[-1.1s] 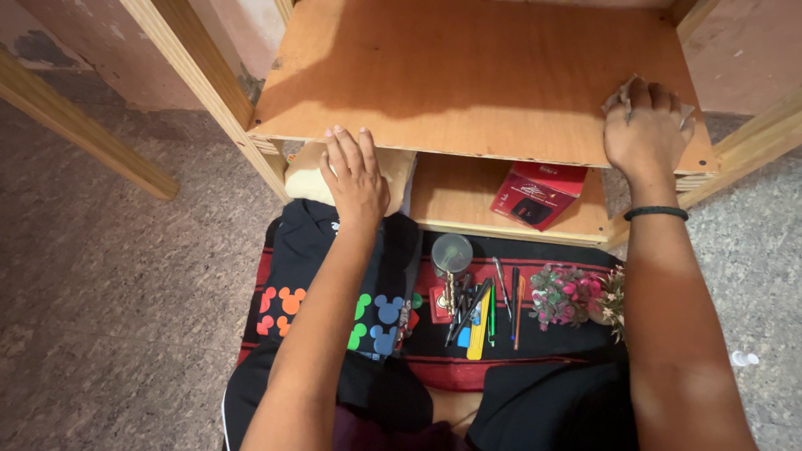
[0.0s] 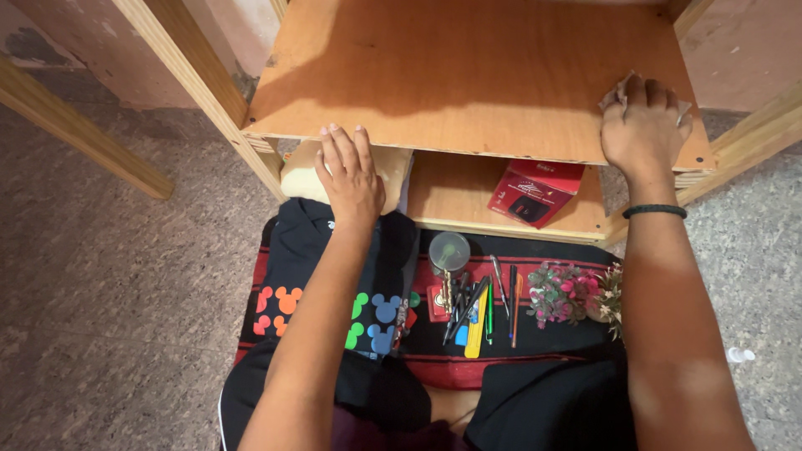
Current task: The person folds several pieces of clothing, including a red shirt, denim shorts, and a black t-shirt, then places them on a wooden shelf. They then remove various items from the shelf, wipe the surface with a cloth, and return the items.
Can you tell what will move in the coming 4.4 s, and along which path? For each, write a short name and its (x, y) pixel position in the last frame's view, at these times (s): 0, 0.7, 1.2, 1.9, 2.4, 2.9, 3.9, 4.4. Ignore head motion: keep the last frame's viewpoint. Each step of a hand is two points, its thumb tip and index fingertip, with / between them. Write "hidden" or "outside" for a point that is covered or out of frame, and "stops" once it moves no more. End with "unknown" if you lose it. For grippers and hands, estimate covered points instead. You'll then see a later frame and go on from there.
small white wiping cloth: (644, 98) (616, 112) (449, 118) (395, 119) (585, 85) (670, 94) (401, 115) (496, 79)
right hand: (615, 101)/(633, 74) (582, 112)/(600, 84) (424, 140)/(430, 107) (384, 140)/(380, 97) (556, 93)/(559, 94) (668, 101)/(669, 90) (381, 139)/(377, 98) (473, 92)/(482, 101)

